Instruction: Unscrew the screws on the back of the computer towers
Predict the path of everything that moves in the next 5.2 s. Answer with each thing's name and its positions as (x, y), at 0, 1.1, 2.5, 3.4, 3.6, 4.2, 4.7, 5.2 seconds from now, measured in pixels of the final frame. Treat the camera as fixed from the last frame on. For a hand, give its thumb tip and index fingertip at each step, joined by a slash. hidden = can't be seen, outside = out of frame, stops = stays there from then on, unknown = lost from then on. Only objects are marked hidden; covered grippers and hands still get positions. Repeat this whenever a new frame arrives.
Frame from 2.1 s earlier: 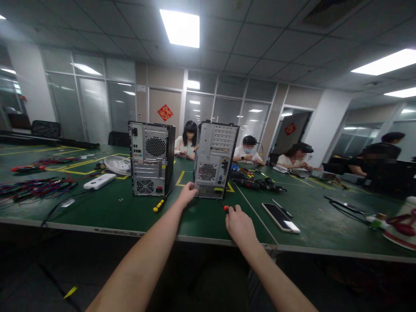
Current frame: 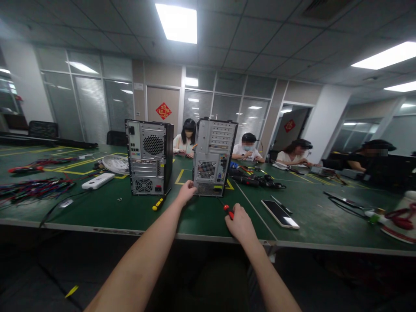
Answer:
red and black screwdriver: (229, 211) (226, 205) (227, 208) (227, 208) (231, 213) (241, 199) hidden hidden
left hand: (196, 189)/(195, 187) (196, 189)/(195, 187) (196, 190)/(195, 187) (196, 190)/(195, 187) (196, 190)/(196, 187) (196, 189)/(196, 187) (199, 185)/(198, 178) (200, 187)/(198, 178)
right hand: (230, 215)/(232, 212) (227, 208)/(231, 210) (227, 209)/(232, 215) (228, 211)/(232, 216) (232, 215)/(236, 219) (240, 203)/(245, 203) (228, 171)/(231, 167) (228, 169)/(229, 162)

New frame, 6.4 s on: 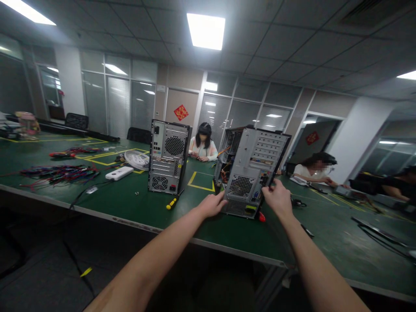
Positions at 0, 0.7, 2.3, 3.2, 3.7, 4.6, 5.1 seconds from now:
small black and silver computer tower: (168, 158) (168, 158) (170, 158) (191, 163) (197, 162) stops
yellow and black screwdriver: (172, 203) (172, 203) (183, 177) (203, 181) (207, 179) (210, 183) (206, 185)
left hand: (226, 202)/(228, 194) (208, 190)/(209, 185) (155, 163)/(164, 167) unknown
right hand: (266, 187)/(267, 181) (254, 196)/(255, 196) (181, 176)/(180, 174) (200, 184)/(199, 182) (205, 180)/(203, 180) (206, 181)/(206, 184) (201, 183)/(203, 187)

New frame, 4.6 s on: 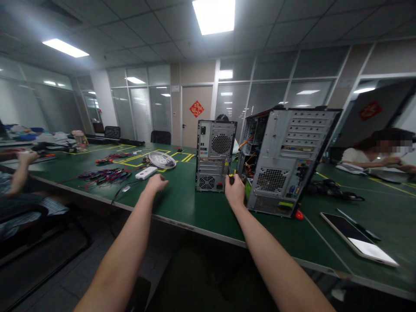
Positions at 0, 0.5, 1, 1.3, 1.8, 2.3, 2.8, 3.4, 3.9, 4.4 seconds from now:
yellow and black screwdriver: (231, 178) (227, 180) (224, 182) (224, 181) (225, 180) (226, 180) (224, 184) (221, 186) (223, 184) (224, 184)
left hand: (169, 176)/(165, 178) (163, 191)/(161, 190) (163, 189)/(162, 189) (189, 179)/(188, 180) (197, 179)/(196, 181) stops
right hand: (227, 176)/(227, 179) (222, 179)/(225, 182) (221, 183)/(225, 181) (222, 184)/(226, 182) (223, 183)/(227, 180) (223, 182)/(227, 179) (225, 187)/(224, 184) (222, 191)/(221, 184) (223, 187)/(230, 177) (224, 186)/(226, 180)

